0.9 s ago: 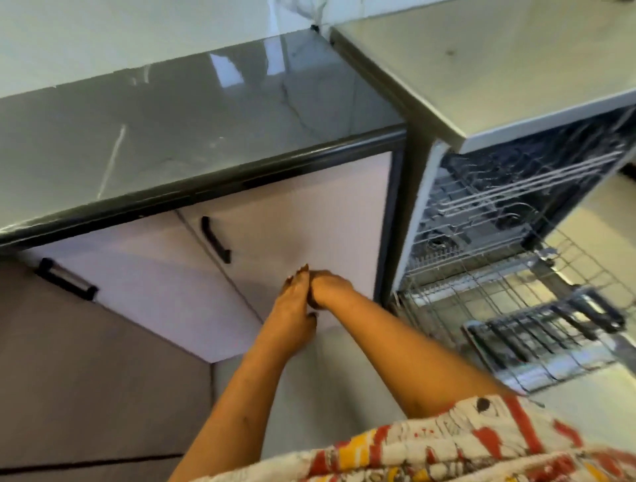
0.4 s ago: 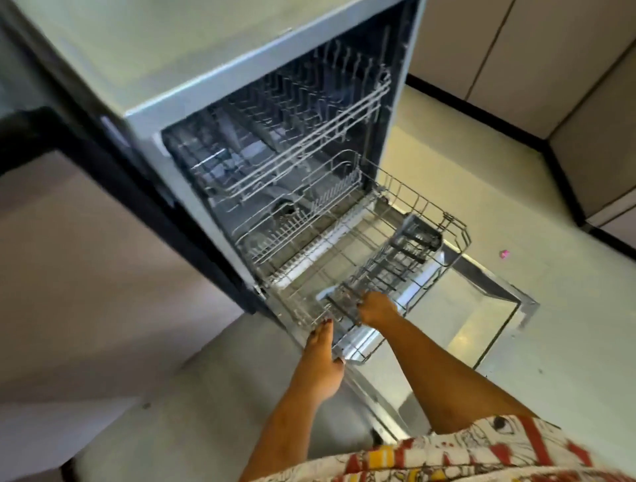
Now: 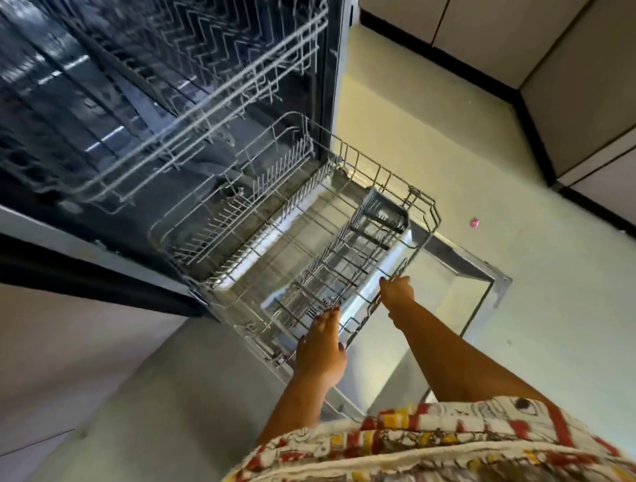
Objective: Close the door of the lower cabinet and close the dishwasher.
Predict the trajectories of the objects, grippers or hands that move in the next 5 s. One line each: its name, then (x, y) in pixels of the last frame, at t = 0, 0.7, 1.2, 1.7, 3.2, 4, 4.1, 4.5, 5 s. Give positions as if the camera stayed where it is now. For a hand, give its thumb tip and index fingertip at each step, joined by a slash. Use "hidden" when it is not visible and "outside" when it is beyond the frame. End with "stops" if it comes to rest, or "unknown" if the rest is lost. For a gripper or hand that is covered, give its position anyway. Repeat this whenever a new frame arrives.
lower wire dishwasher rack: (293, 244) (249, 208) (206, 182) (205, 168) (233, 180) (233, 180) (233, 180) (233, 180) hidden
stainless steel dishwasher door: (373, 313) (373, 313) (373, 313) (373, 313) (336, 289) (355, 300) (363, 300) (366, 262) (299, 158)
right hand: (380, 278)/(398, 283) (306, 237)/(317, 236) (243, 187)/(252, 185) (244, 187)/(249, 188) (445, 404)/(427, 405) (465, 412)/(441, 419) (472, 410)/(447, 422) (423, 375)/(425, 387) (250, 225)/(323, 198)

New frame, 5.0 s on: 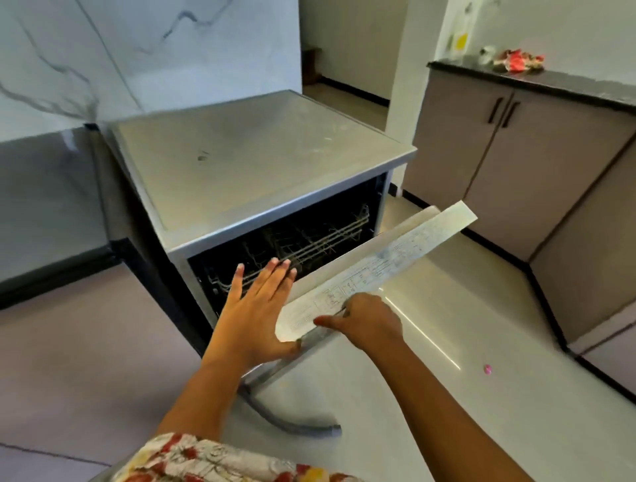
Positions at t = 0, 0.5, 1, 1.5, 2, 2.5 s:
stainless steel dishwasher door: (338, 293) (337, 270) (323, 262) (318, 257) (323, 240) (323, 240)
left hand: (304, 343)/(287, 276) (278, 293)/(253, 227) (257, 275)/(233, 225) (245, 259)/(237, 214) (249, 236)/(246, 189) (245, 234)/(245, 184)
right hand: (314, 319)/(344, 315) (309, 270)/(287, 192) (287, 217)/(274, 195) (279, 212)/(269, 198) (275, 214)/(260, 194) (277, 219)/(265, 205)

